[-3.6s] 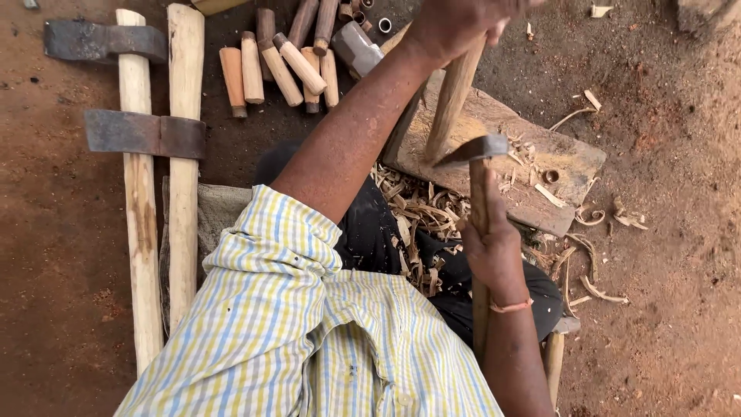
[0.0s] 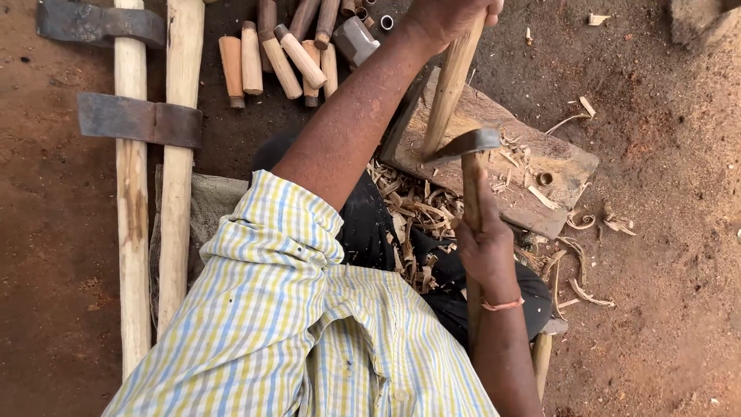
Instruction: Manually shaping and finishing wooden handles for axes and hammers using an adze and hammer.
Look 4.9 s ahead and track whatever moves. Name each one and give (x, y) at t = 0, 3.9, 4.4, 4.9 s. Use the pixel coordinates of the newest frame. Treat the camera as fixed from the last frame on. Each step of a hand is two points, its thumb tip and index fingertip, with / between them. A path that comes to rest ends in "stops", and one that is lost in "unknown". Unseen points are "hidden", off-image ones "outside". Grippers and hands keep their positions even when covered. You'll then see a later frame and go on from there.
adze with wooden handle: (472, 197) (548, 215) (514, 201) (504, 210)
rough-hewn wooden handle: (454, 75) (444, 74) (432, 61) (423, 50)
left hand: outside/(487, 13) outside/(404, 20) unknown
right hand: (463, 220)/(488, 169) (504, 240)/(555, 188) (475, 235)/(512, 177) (485, 229)/(522, 175)

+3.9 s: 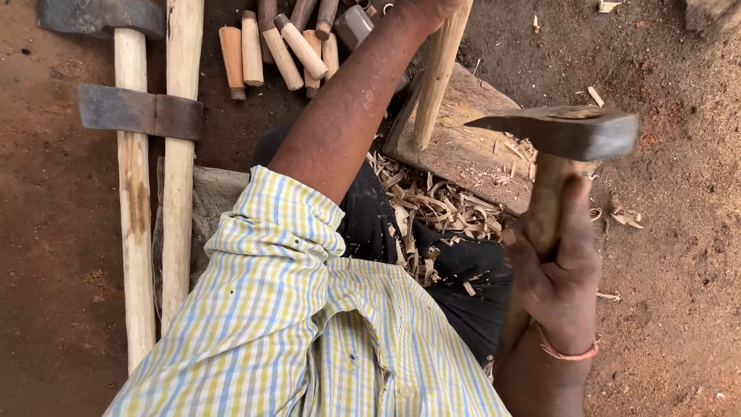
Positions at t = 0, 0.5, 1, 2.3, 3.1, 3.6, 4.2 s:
adze with wooden handle: (546, 208) (512, 195) (502, 203) (530, 222) (663, 297) (675, 327) (677, 330)
rough-hewn wooden handle: (440, 64) (429, 51) (419, 39) (475, 83) (493, 133) stops
right hand: (501, 235)/(553, 180) (473, 230)/(510, 170) (483, 223)/(521, 168) (500, 256)/(549, 197) (581, 308)/outside (587, 313)/outside (578, 324)/outside

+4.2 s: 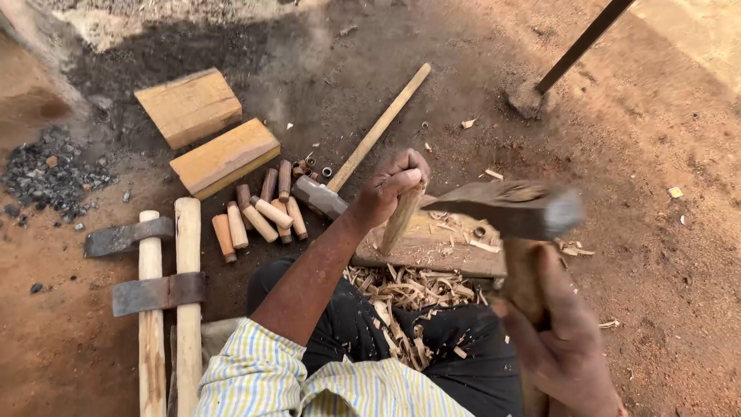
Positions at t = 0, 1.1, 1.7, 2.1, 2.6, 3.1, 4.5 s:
adze with wooden handle: (524, 281) (506, 266) (501, 274) (493, 267) (496, 266) (528, 281) (512, 280)
right hand: (492, 312)/(527, 253) (482, 296)/(519, 233) (487, 300)/(529, 239) (486, 298)/(523, 237) (475, 297)/(507, 232) (493, 298)/(544, 236) (484, 302)/(527, 240)

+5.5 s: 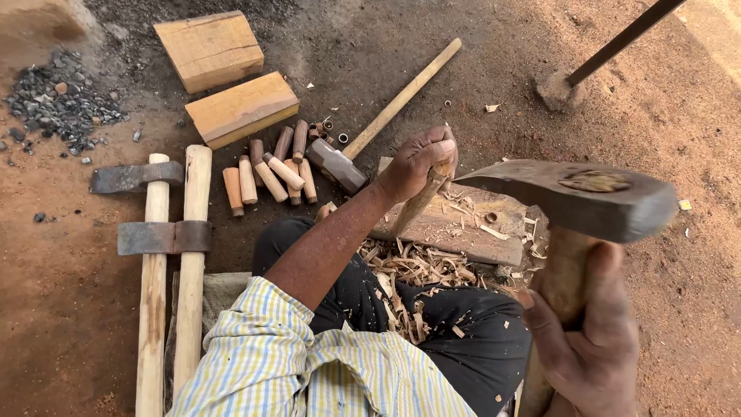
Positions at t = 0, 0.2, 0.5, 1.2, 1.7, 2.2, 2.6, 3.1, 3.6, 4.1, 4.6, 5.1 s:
adze with wooden handle: (565, 278) (526, 248) (520, 255) (522, 257) (573, 280) (547, 267) (573, 283) (525, 254) (581, 285) (539, 263) (521, 249) (573, 286)
left hand: (447, 147)/(445, 162) (449, 146)/(445, 164) (451, 147)/(449, 164) (457, 149)/(453, 167) (455, 153)/(451, 171) (454, 152)/(454, 169) (454, 147)/(455, 164) (456, 151)/(453, 169) (449, 145)/(444, 163) (451, 146)/(448, 165) (457, 160)/(460, 165) (442, 141)/(447, 163)
right hand: (523, 288)/(594, 233) (501, 279)/(549, 214) (509, 284)/(558, 225) (496, 285)/(541, 222) (530, 295)/(613, 234) (529, 292)/(597, 238) (533, 297)/(617, 241) (512, 281)/(569, 220) (528, 300)/(615, 243) (522, 289)/(588, 231) (507, 275)/(562, 217) (528, 293)/(606, 232)

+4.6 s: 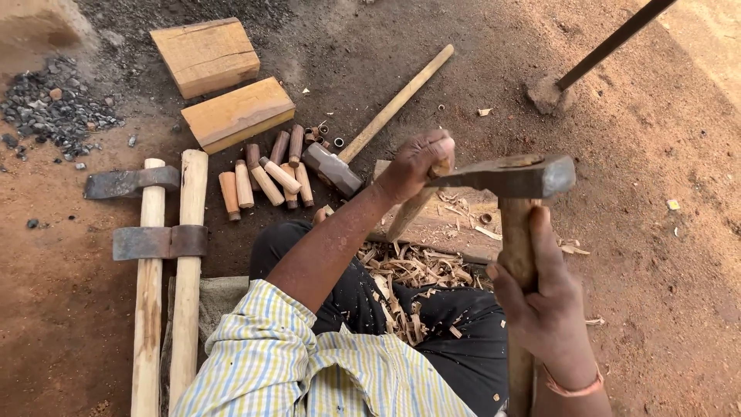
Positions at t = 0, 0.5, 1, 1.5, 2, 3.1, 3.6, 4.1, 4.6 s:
adze with wooden handle: (518, 248) (570, 283) (523, 255) (520, 246) (521, 252) (552, 267) (525, 244) (534, 254) (570, 271)
left hand: (453, 161)/(456, 166) (438, 143)/(443, 164) (437, 143)/(443, 164) (441, 146)/(445, 169) (445, 148)/(448, 169) (445, 148)/(447, 172) (434, 142)/(440, 165) (433, 146)/(441, 174) (436, 148)/(445, 173)
right hand: (504, 274)/(558, 216) (526, 292)/(601, 230) (505, 280)/(565, 224) (499, 277)/(551, 211) (499, 279)/(547, 215) (512, 293)/(573, 231) (499, 274)/(551, 205) (508, 281)/(563, 217) (526, 289)/(586, 220)

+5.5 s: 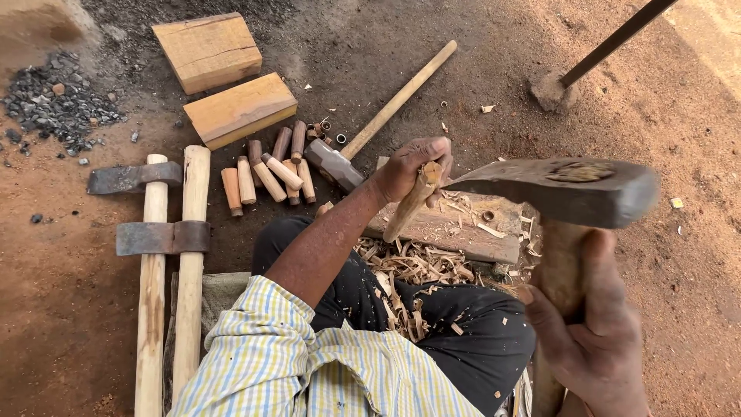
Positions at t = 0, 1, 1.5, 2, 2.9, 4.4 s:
adze with wooden handle: (562, 269) (534, 229) (449, 247) (453, 237) (447, 229) (439, 217)
rough-hewn wooden handle: (411, 204) (413, 193) (383, 113) (364, 157) (345, 181) (381, 187)
left hand: (440, 142)/(442, 173) (424, 140)/(437, 160) (290, 88)/(341, 110) (377, 139)/(375, 137) (344, 146)/(347, 148) (375, 141)/(372, 151)
right hand: (524, 286)/(591, 228) (504, 258)/(556, 195) (444, 260)/(451, 211) (444, 258)/(454, 207) (440, 252)/(450, 207) (434, 239)/(440, 186)

